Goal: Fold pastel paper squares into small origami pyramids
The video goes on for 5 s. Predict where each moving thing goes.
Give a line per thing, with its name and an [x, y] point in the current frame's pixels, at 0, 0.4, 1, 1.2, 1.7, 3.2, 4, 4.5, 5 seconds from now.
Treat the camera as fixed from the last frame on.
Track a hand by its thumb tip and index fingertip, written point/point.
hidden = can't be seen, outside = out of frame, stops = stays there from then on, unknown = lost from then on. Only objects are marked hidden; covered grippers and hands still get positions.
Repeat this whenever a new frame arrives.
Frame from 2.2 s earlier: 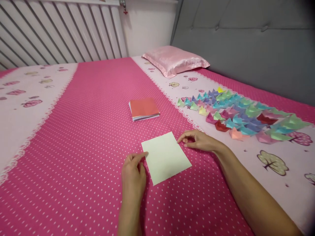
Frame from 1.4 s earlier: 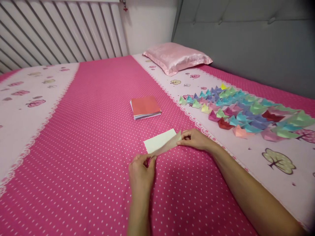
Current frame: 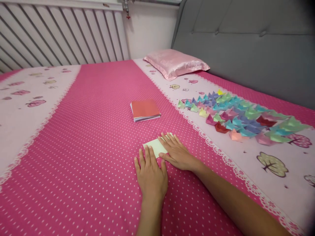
pale green origami paper: [159, 147] [160, 147] [158, 142] [151, 153] [167, 169] [169, 148] [164, 160] [165, 163] [165, 164]
left hand: [162, 159]/[150, 148] [156, 156]/[141, 148] [159, 149]/[167, 151] [145, 149]/[150, 143] [162, 154]/[166, 152] [167, 153]/[172, 154] [157, 153]/[162, 168] [155, 156]/[163, 171] [152, 155]/[162, 170]
right hand: [159, 156]/[158, 138] [168, 156]/[166, 132] [174, 141]/[168, 143] [165, 156]/[159, 162] [170, 157]/[165, 162] [167, 143]/[168, 146] [164, 152]/[169, 161] [167, 153]/[175, 163] [171, 150]/[175, 163]

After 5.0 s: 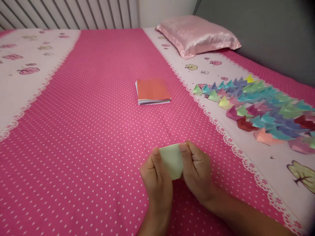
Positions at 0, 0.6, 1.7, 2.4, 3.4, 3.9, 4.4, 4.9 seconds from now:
pale green origami paper: [172, 161] [176, 155] [181, 145] [171, 142] [158, 137] [159, 136] [158, 137] [156, 136]
left hand: [157, 148]/[167, 167] [144, 147]/[157, 162] [168, 148]/[181, 153] [174, 147]/[180, 145] [157, 142]/[158, 132] [167, 144]/[167, 135] [169, 144]/[167, 136] [163, 142]/[162, 134]
right hand: [182, 145]/[185, 161] [189, 139]/[189, 156] [198, 131]/[189, 145] [189, 137]/[181, 126] [176, 148]/[170, 144] [173, 143]/[176, 146] [175, 144]/[181, 132] [180, 133]/[176, 127]

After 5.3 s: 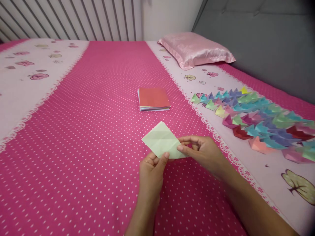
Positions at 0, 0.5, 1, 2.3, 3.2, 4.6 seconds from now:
pale green origami paper: [163, 141] [165, 140] [169, 135] [165, 147] [166, 141] [156, 139]
left hand: [170, 150]/[169, 144] [169, 151]/[169, 160] [162, 149]/[163, 151] [160, 153]/[155, 137] [167, 150]/[161, 138] [154, 146]/[156, 152]
right hand: [178, 147]/[176, 143] [177, 147]/[179, 146] [180, 142]/[182, 142] [177, 152]/[167, 144] [174, 148]/[180, 146] [180, 151]/[180, 153]

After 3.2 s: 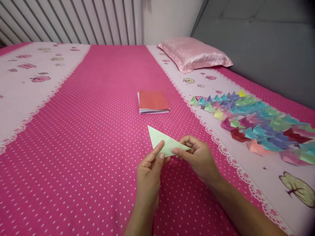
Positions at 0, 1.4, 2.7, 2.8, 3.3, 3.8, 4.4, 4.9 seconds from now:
pale green origami paper: [165, 143] [155, 141] [176, 159] [176, 159] [176, 160] [174, 160] [168, 159] [168, 160]
left hand: [167, 152]/[161, 141] [154, 148]/[155, 154] [167, 152]/[170, 155] [167, 152]/[170, 156] [168, 152]/[168, 153] [179, 161]/[167, 143] [155, 162]/[161, 149] [161, 162]/[159, 149]
right hand: [173, 151]/[179, 148] [179, 153]/[180, 155] [180, 150]/[176, 140] [181, 152]/[176, 140] [166, 162]/[166, 145] [175, 154]/[167, 145] [175, 157]/[161, 149] [167, 163]/[160, 149]

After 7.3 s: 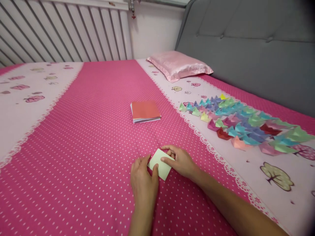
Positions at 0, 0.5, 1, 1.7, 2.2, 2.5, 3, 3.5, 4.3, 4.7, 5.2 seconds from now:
pale green origami paper: [161, 164] [166, 153] [242, 155] [240, 151] [257, 156] [236, 148] [235, 149] [238, 150] [245, 149] [247, 150] [243, 150]
left hand: [154, 163]/[149, 155] [131, 151]/[140, 150] [146, 149]/[156, 152] [242, 145]/[239, 149] [250, 144]/[254, 157] [231, 139]/[231, 141] [227, 139]/[225, 139] [234, 140]/[232, 140] [253, 145]/[246, 144] [252, 147]/[246, 145] [247, 145]/[244, 148]
right hand: [163, 158]/[161, 149] [165, 146]/[165, 150] [244, 147]/[236, 150] [240, 146]/[234, 145] [253, 142]/[247, 145] [255, 145]/[244, 132] [245, 157]/[237, 146] [239, 154]/[234, 147] [243, 146]/[245, 143] [247, 145]/[245, 138] [250, 141]/[240, 135]

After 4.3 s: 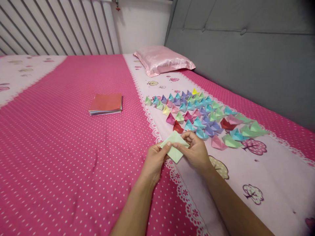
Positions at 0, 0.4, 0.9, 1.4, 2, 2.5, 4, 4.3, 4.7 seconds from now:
pale green origami paper: [175, 146] [177, 147] [174, 147] [177, 149] [169, 151] [178, 128] [173, 143] [176, 145] [176, 146]
left hand: [175, 142]/[179, 141] [176, 144]/[178, 143] [174, 142]/[177, 145] [173, 141]/[177, 148] [159, 133]/[167, 142] [173, 143]/[174, 141] [161, 144]/[169, 138] [166, 148]/[173, 141] [177, 144]/[177, 142]
right hand: [174, 143]/[181, 140] [177, 141]/[183, 135] [179, 138]/[179, 132] [179, 139]/[178, 130] [176, 145]/[177, 144] [180, 138]/[180, 133] [181, 145]/[179, 137] [181, 145]/[180, 138] [179, 142]/[182, 140]

